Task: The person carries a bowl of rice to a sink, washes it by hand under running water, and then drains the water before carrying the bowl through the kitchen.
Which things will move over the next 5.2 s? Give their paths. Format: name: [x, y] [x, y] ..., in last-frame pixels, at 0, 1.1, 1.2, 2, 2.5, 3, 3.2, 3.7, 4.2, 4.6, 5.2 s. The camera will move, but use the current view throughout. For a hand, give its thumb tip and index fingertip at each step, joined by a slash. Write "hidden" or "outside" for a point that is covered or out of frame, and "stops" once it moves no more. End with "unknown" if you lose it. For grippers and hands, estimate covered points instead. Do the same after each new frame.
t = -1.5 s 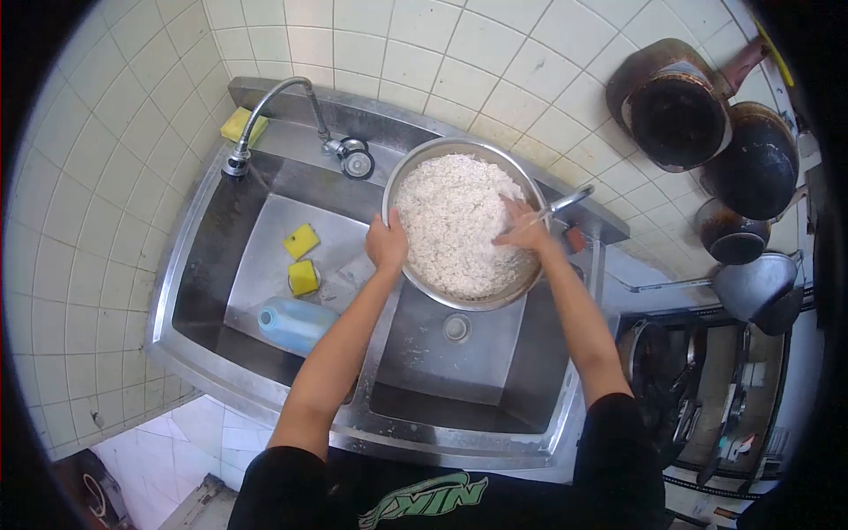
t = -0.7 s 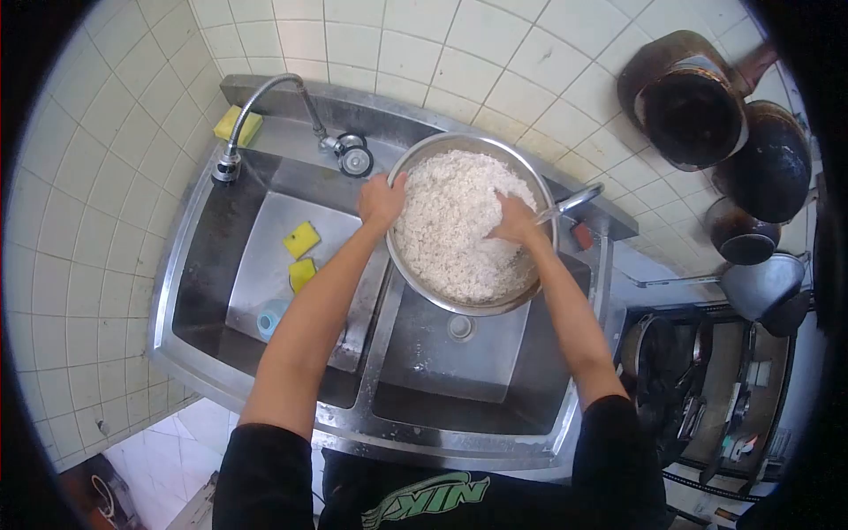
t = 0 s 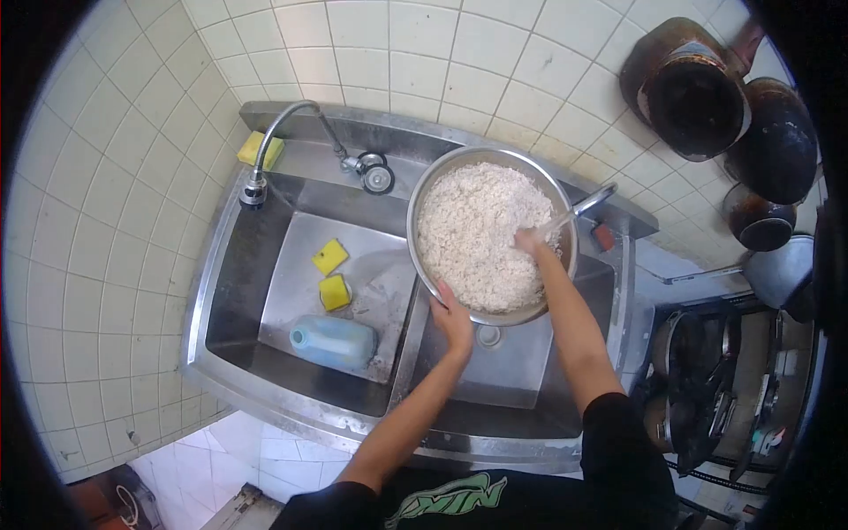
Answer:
round steel colander of rice: [492, 235] [477, 234] [477, 234] [474, 237] [485, 235] [492, 234] [490, 233] [482, 235] [487, 235] stops
left hand: [442, 278]/[440, 278] [408, 212]/[404, 224] [409, 211]/[405, 224] [423, 262]/[421, 269] [416, 221]/[411, 228] [423, 200]/[414, 202] [428, 192]/[415, 193] [431, 262]/[423, 269] [426, 246]/[415, 250] [424, 218]/[416, 222] [435, 217]/[414, 219]
right hand: [510, 249]/[516, 243] [509, 224]/[507, 227] [509, 215]/[497, 224] [496, 225]/[500, 221] [514, 211]/[515, 202] [517, 223]/[513, 227] [507, 219]/[513, 205] [516, 232]/[524, 229] [508, 204]/[510, 195] [512, 249]/[521, 238] [501, 243]/[510, 218]

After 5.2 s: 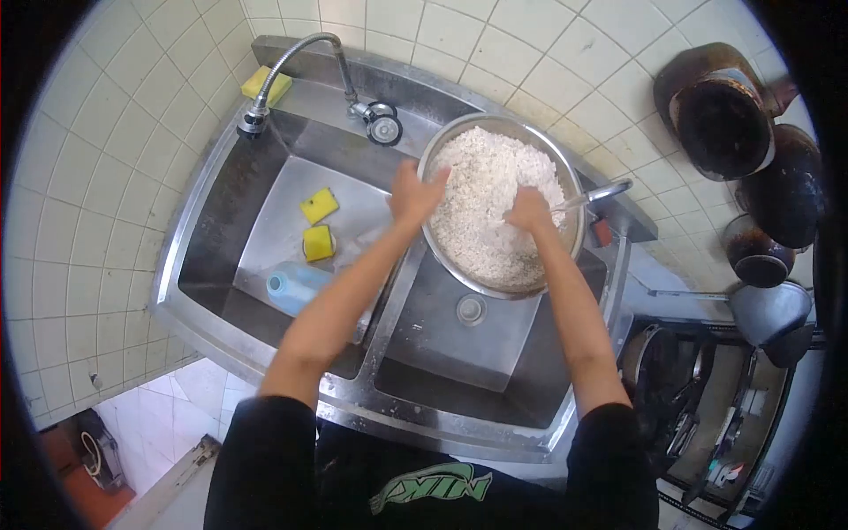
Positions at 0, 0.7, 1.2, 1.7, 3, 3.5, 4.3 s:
round steel colander of rice: [501, 204] [497, 202] [495, 203] [496, 202] [498, 203] [462, 254] [402, 368]
left hand: [444, 175]/[420, 174] [429, 163]/[418, 168] [429, 161]/[417, 161] [429, 155]/[415, 156] [429, 155]/[415, 155] [391, 195]/[379, 196] [327, 309]/[316, 305]
right hand: [503, 216]/[515, 193] [525, 183]/[501, 183] [511, 210]/[523, 197] [549, 178]/[529, 177] [572, 207]/[582, 194] [531, 300]/[549, 291] [465, 427]/[476, 415]

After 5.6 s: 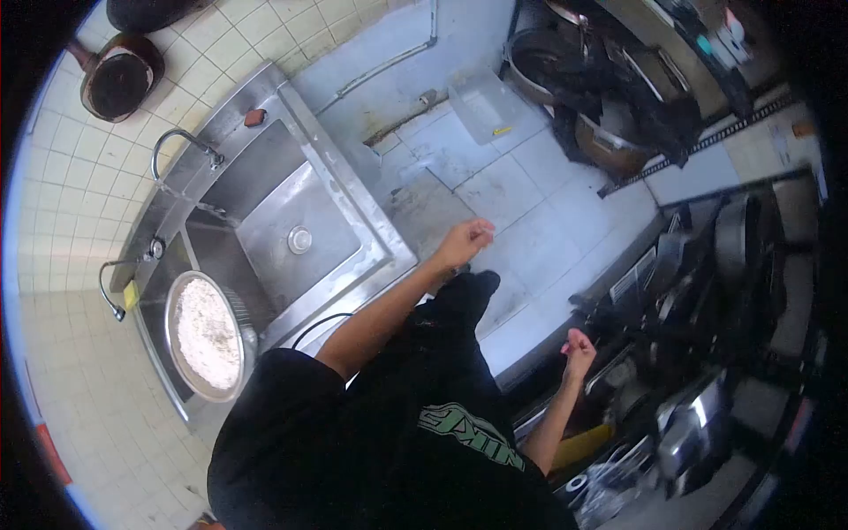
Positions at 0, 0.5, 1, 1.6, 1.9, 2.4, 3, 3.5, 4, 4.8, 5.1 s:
left hand: [484, 234]/[489, 227] [519, 179]/[516, 180] [471, 264]/[468, 268] [463, 207]/[465, 207] [523, 214]/[524, 213] [521, 138]/[525, 139] [557, 168]/[560, 169] [606, 229]/[603, 228] [552, 327]/[546, 326] [415, 444]/[412, 439] [327, 419]/[328, 412]
right hand: [576, 331]/[572, 331] [599, 323]/[596, 325] [600, 147]/[598, 145] [449, 87]/[445, 89] [353, 121]/[340, 123] [313, 139]/[304, 141] [336, 135]/[326, 137] [486, 120]/[483, 122] [470, 179]/[467, 183] [371, 365]/[364, 371] [351, 332]/[337, 325]

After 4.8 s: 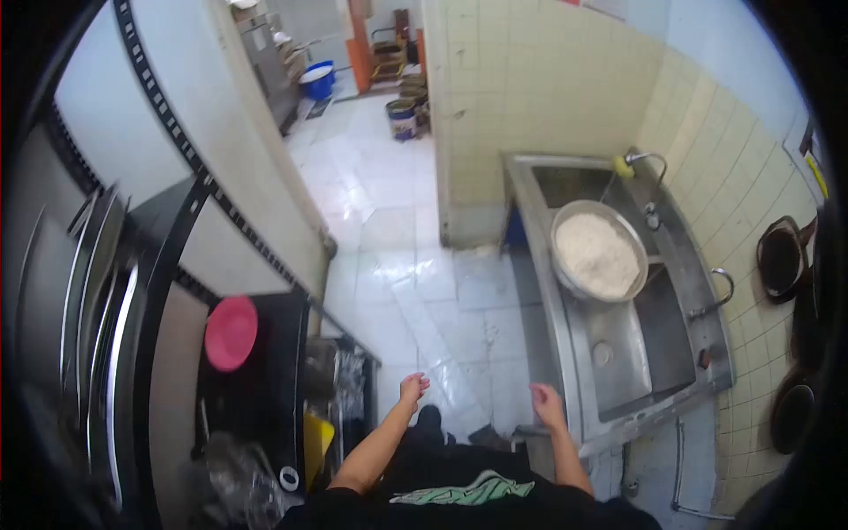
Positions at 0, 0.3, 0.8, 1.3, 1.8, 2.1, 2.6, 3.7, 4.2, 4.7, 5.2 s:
round steel colander of rice: [599, 252] [599, 252] [599, 252] [596, 249] [613, 244] [616, 245] [610, 247] [597, 249] [611, 241] [612, 246] [605, 248]
left hand: [421, 375]/[424, 374] [489, 318]/[493, 321] [549, 212]/[546, 219] [573, 199]/[573, 211] [588, 189]/[586, 203] [604, 194]/[602, 205] [595, 194]/[591, 206] [570, 202]/[569, 214] [592, 193]/[587, 203] stops
right hand: [535, 398]/[532, 390] [566, 396]/[573, 387] [642, 289]/[645, 292] [636, 288]/[630, 293] [640, 298]/[632, 301] [647, 295]/[639, 296] [639, 302]/[632, 301] [638, 284]/[636, 289] [651, 280]/[645, 284] [651, 292]/[644, 296] [644, 296]/[636, 298]

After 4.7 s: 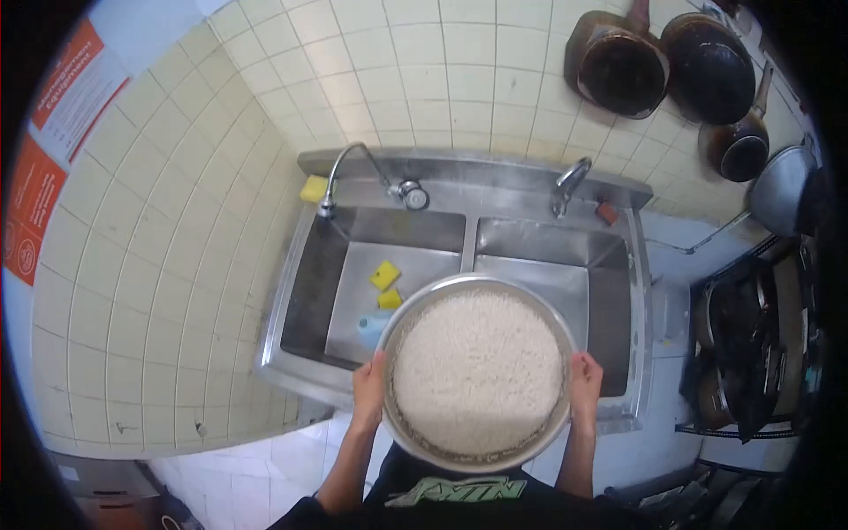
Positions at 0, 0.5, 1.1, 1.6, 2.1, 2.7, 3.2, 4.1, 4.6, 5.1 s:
round steel colander of rice: [477, 372] [469, 377] [465, 368] [458, 369] [456, 367] [458, 365] [461, 367] [455, 370] [449, 362] [449, 369]
left hand: [382, 352]/[394, 361] [382, 361]/[392, 363] [375, 361]/[386, 367] [373, 360]/[387, 369] [375, 379]/[387, 393] [368, 353]/[383, 361] [368, 332]/[379, 347] [363, 354]/[374, 362] [357, 354]/[373, 366] [353, 352]/[365, 368]
right hand: [570, 353]/[563, 354] [564, 357]/[555, 360] [554, 357]/[545, 359] [545, 365]/[537, 367] [533, 321]/[528, 321] [550, 344]/[539, 347] [557, 344]/[545, 346] [563, 349]/[550, 357] [553, 353]/[541, 362] [546, 361]/[534, 362]

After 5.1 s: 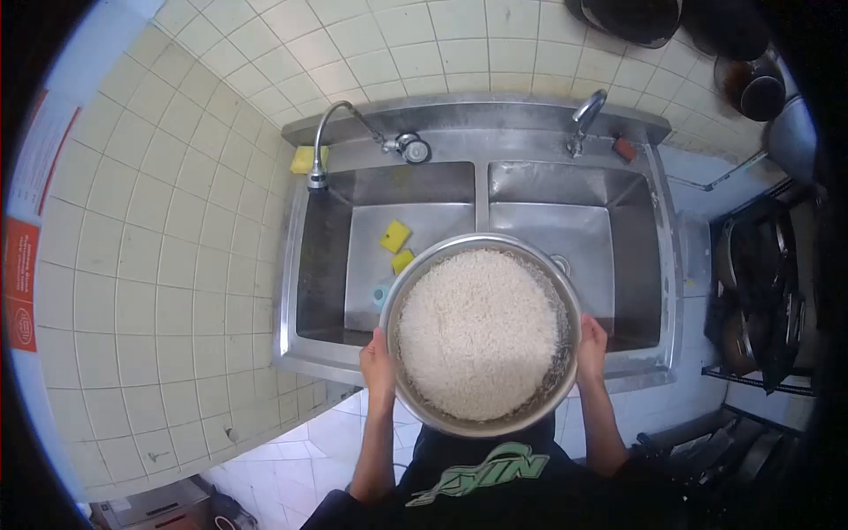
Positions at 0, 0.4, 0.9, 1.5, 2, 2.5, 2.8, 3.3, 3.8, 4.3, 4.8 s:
round steel colander of rice: [480, 334] [475, 338] [470, 342] [468, 354] [469, 374] [481, 366] [473, 376] [354, 492] outside [313, 519] [316, 504]
left hand: [373, 329]/[388, 342] [383, 339]/[397, 353] [379, 370]/[380, 378] [401, 401]/[419, 403] [391, 394]/[408, 407] [408, 410]/[430, 409] [406, 422]/[430, 420] [327, 517]/[341, 509] outside outside outside/[363, 526]
right hand: [582, 315]/[569, 316] [569, 326]/[557, 332] [577, 267]/[590, 242] [524, 273]/[532, 259] [549, 323]/[548, 330] [549, 287]/[547, 285] [531, 294]/[527, 291] [352, 438]/[356, 439] [256, 477]/[260, 478] [267, 478]/[273, 474] [265, 482]/[270, 479]

